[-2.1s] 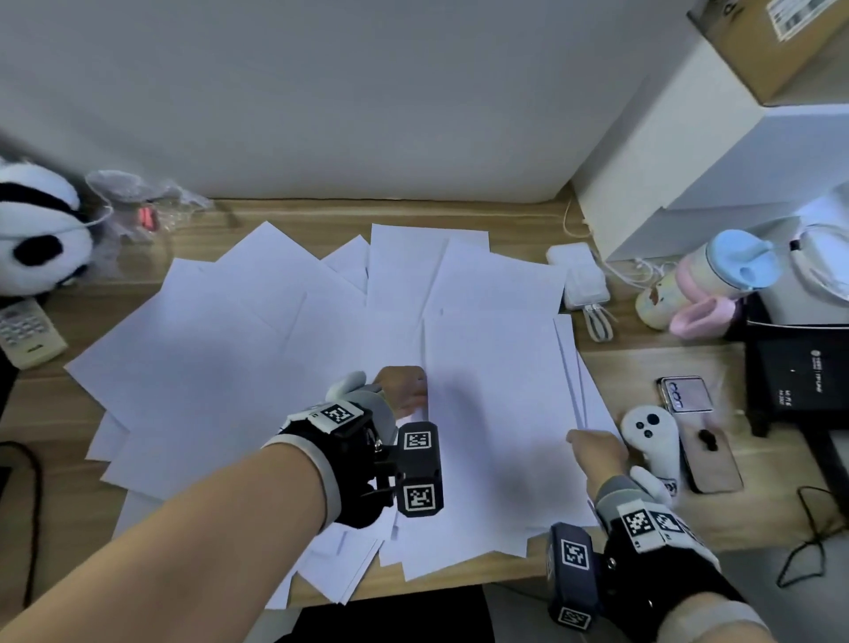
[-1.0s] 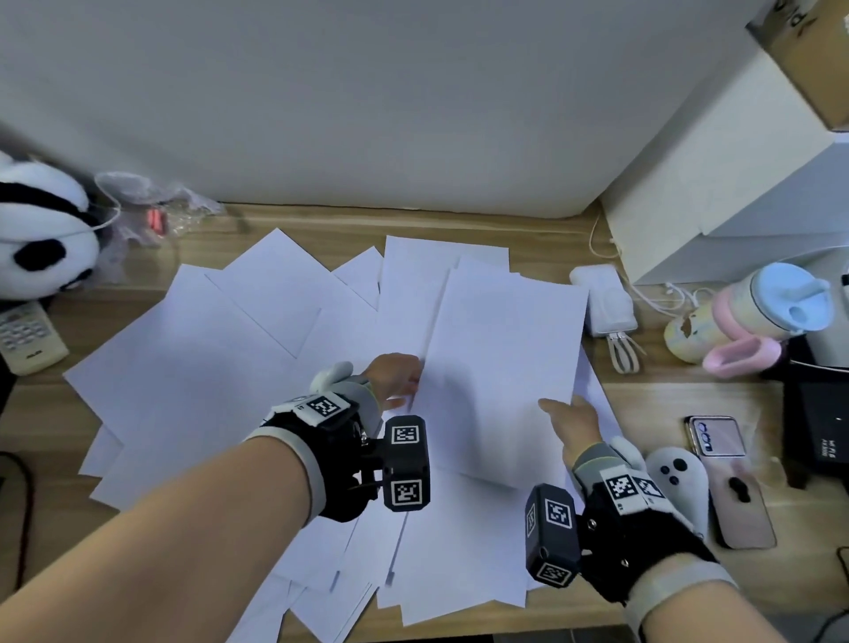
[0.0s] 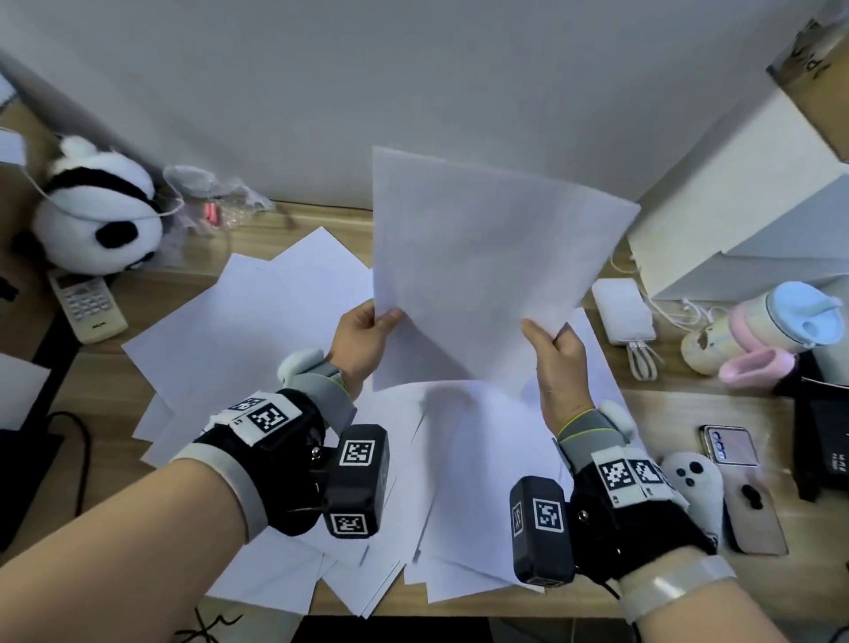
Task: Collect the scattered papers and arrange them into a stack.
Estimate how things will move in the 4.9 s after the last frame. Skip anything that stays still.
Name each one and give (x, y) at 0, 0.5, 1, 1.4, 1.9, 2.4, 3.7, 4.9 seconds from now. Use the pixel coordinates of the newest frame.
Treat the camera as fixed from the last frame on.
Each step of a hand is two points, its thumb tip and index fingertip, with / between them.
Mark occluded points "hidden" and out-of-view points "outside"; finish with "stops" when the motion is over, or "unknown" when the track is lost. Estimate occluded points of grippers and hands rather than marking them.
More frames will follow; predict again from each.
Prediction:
stack of white paper: (484, 272) (295, 338) (342, 338) (363, 397) (407, 401) (480, 427) (456, 334) (455, 311)
left hand: (397, 312)/(410, 310) (257, 386)/(256, 380) (288, 375)/(287, 373) (296, 394)/(301, 394) (361, 413)/(355, 409) (417, 427)/(422, 425) (416, 363)/(405, 353) (386, 341)/(384, 321)
right hand: (522, 324)/(521, 308) (395, 403)/(406, 387) (470, 468)/(470, 465) (436, 478)/(444, 485) (469, 436)/(466, 427) (549, 470)/(562, 473) (507, 370)/(513, 383) (498, 335)/(510, 326)

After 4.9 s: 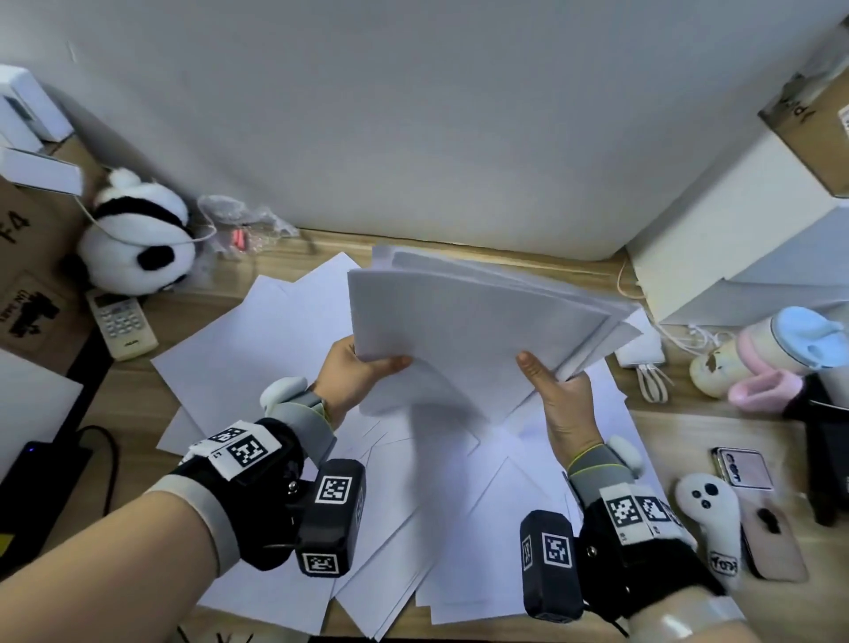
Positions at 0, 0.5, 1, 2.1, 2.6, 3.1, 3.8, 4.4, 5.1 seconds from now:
stack of white paper: (475, 331) (467, 331) (424, 364) (389, 413) (405, 433) (423, 425) (453, 337) (288, 374) (341, 365)
left hand: (409, 359)/(406, 341) (405, 363)/(406, 342) (361, 373)/(373, 364) (329, 427)/(337, 425) (368, 421)/(377, 428) (380, 428)/(384, 411) (383, 365)/(388, 364) (252, 425)/(253, 434) (303, 412)/(298, 407)
right hand: (516, 354)/(527, 346) (492, 363)/(503, 351) (498, 388)/(488, 389) (554, 428)/(544, 415) (430, 441)/(413, 417) (478, 409)/(504, 393) (493, 359)/(487, 363) (375, 386)/(375, 391) (458, 364)/(468, 361)

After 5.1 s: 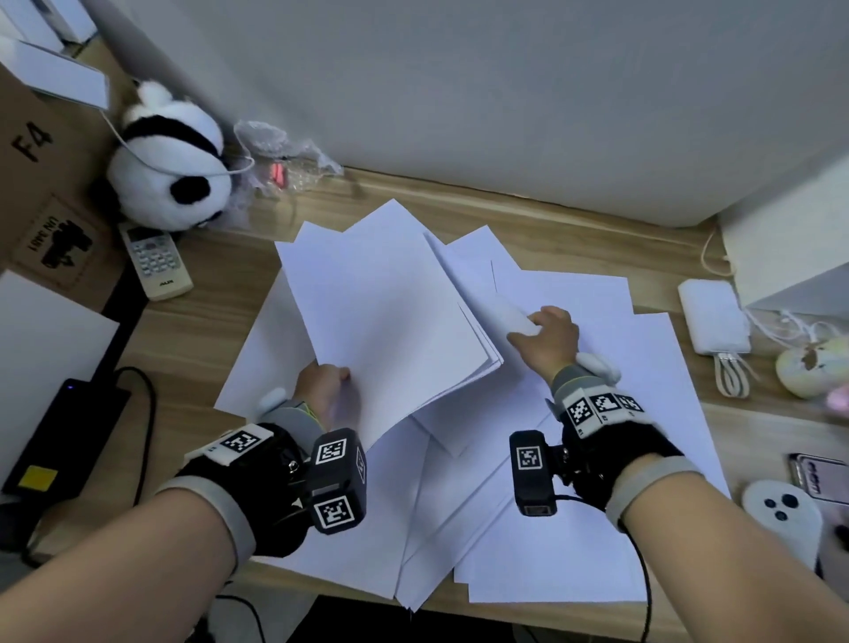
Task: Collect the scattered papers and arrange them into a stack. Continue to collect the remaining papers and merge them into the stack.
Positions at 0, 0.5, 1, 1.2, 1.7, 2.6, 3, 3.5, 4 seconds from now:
stack of white paper: (385, 325) (431, 351) (399, 363) (411, 377) (455, 378) (410, 375) (430, 397) (434, 399) (436, 434)
white paper sheet: hidden hidden (521, 412) (527, 417) (535, 420) (551, 427) (608, 318) (660, 283) (463, 319)
left hand: (344, 373)/(338, 366) (374, 395)/(369, 390) (340, 388)/(336, 383) (356, 395)/(348, 393) (418, 383)/(381, 370) (357, 391)/(350, 382) (385, 415)/(375, 402) (372, 409)/(372, 412) (374, 407)/(380, 413)
right hand: (514, 336)/(524, 332) (521, 354)/(523, 351) (537, 397)/(542, 399) (537, 406)/(535, 398) (531, 401)/(530, 385) (574, 428)/(570, 420) (720, 308)/(725, 285) (779, 283)/(798, 240) (568, 400)/(567, 418)

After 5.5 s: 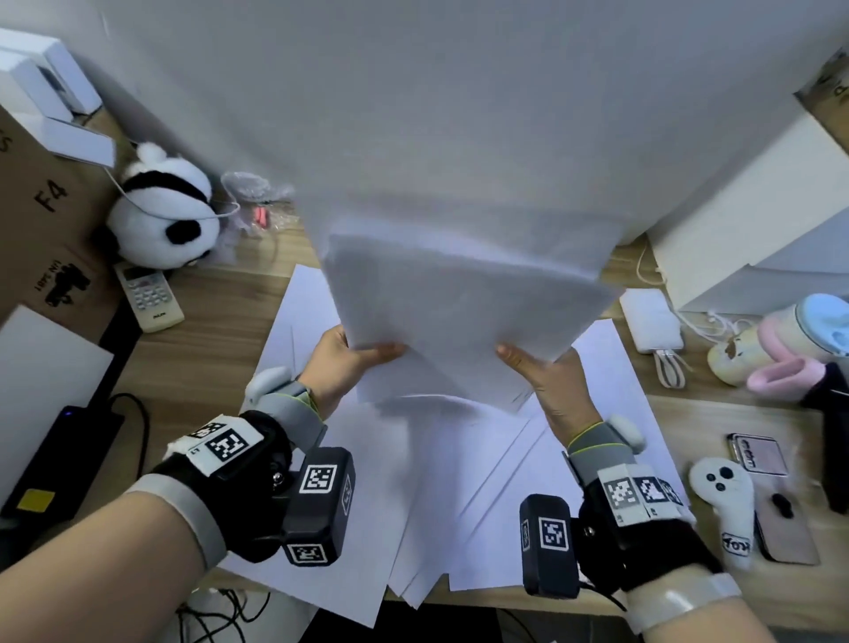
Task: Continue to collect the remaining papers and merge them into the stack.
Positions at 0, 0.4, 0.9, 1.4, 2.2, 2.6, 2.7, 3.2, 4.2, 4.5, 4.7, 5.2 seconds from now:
stack of white paper: (458, 312) (461, 327) (492, 362) (480, 438) (475, 459) (484, 438) (476, 432) (493, 421) (479, 471) (482, 440) (480, 430) (477, 428)
white paper sheet: hidden hidden (338, 491) (346, 472) (473, 369) (475, 417) hidden hidden hidden hidden hidden hidden
white paper sheet: hidden hidden hidden hidden hidden (351, 362) (351, 362) (386, 376) (483, 324) (467, 405) hidden hidden
left hand: (401, 351)/(400, 331) (411, 341)/(411, 324) (334, 375)/(324, 357) (308, 399)/(304, 394) (368, 325)/(381, 309) (399, 373)/(413, 359) (397, 369)/(413, 358) (373, 342)/(367, 311) (400, 310)/(408, 296) (415, 392)/(406, 378) (410, 388)/(407, 384) (375, 361)/(373, 366)
right hand: (495, 351)/(507, 333) (490, 358)/(502, 337) (535, 368)/(536, 359) (527, 435)/(530, 430) (552, 409)/(527, 421) (529, 417)/(515, 423) (520, 439)/(518, 436) (550, 440)/(548, 426) (556, 421)/(538, 429) (551, 418)/(532, 421) (530, 455)/(530, 440) (536, 455)/(533, 441)

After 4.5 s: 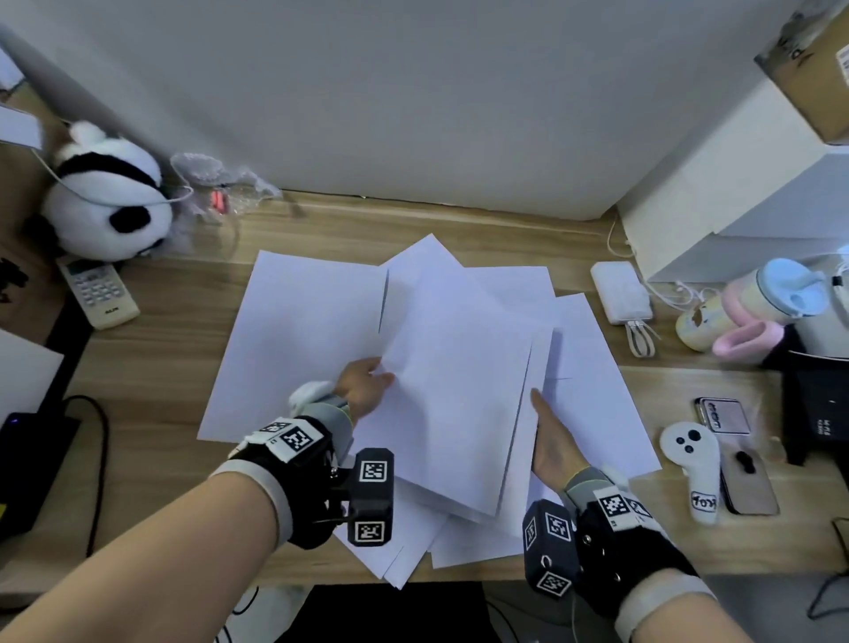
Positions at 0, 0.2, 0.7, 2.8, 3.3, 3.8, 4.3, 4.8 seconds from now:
stack of white paper: (462, 418) (459, 409) (457, 407) (444, 397) (438, 426) (443, 416) (473, 391) (475, 400)
white paper sheet: (295, 342) (295, 342) (295, 342) (309, 340) (398, 239) (431, 374) hidden hidden
left hand: (391, 374)/(382, 361) (386, 370)/(384, 367) (348, 344)/(347, 350) (263, 350)/(247, 348) (420, 223)/(431, 217) (383, 379)/(382, 355) (338, 382)/(338, 375) (349, 365)/(343, 378)
right hand: (528, 392)/(510, 397) (509, 430)/(508, 415) (515, 430)/(512, 416) (502, 397)/(503, 388) (503, 396)/(504, 396) (541, 375)/(506, 396) (532, 410)/(532, 397) (538, 426)/(534, 413)

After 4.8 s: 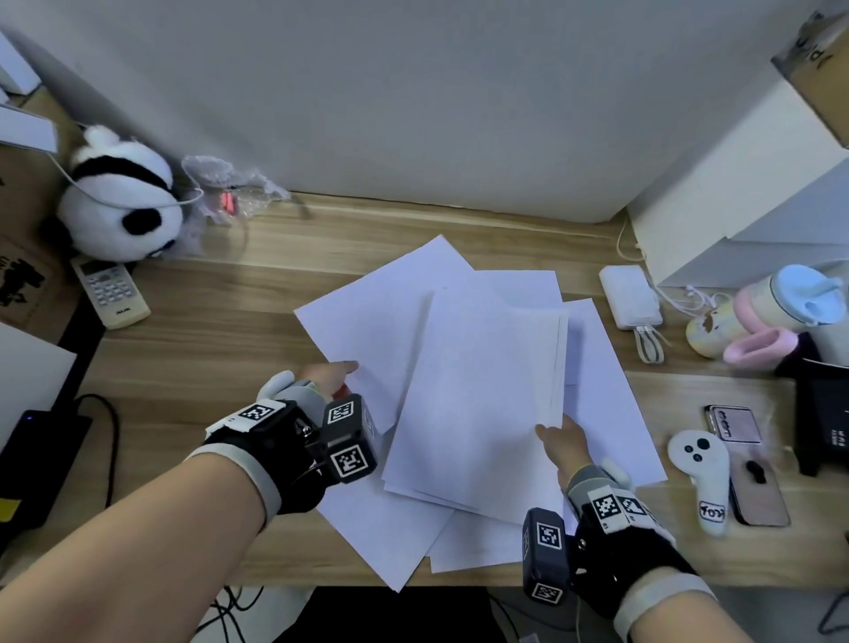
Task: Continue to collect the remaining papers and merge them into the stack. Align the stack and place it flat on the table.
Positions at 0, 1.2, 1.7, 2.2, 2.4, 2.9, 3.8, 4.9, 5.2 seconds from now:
stack of white paper: (480, 404) (466, 390) (486, 348) (463, 314) (462, 312) (395, 279) (386, 396) (387, 420) (403, 398)
white paper sheet: (378, 331) (442, 379) hidden hidden hidden hidden hidden hidden hidden
small bunch of white sheets: hidden hidden hidden (485, 473) (485, 473) (485, 473) (513, 436) (530, 273) (408, 390)
left hand: (355, 368)/(348, 381) (430, 435)/(433, 444) (391, 330)/(381, 320) (400, 339)/(388, 318) (399, 344)/(393, 322) (348, 307)/(346, 309) (337, 403)/(330, 403) (340, 391)/(331, 409) (298, 354)/(335, 402)
right hand: (543, 431)/(539, 418) (500, 390)/(502, 397) (525, 389)/(525, 373) (491, 345)/(503, 330) (489, 346)/(498, 332) (526, 333)/(518, 340) (546, 416)/(544, 412) (595, 308)/(598, 287) (467, 378)/(462, 365)

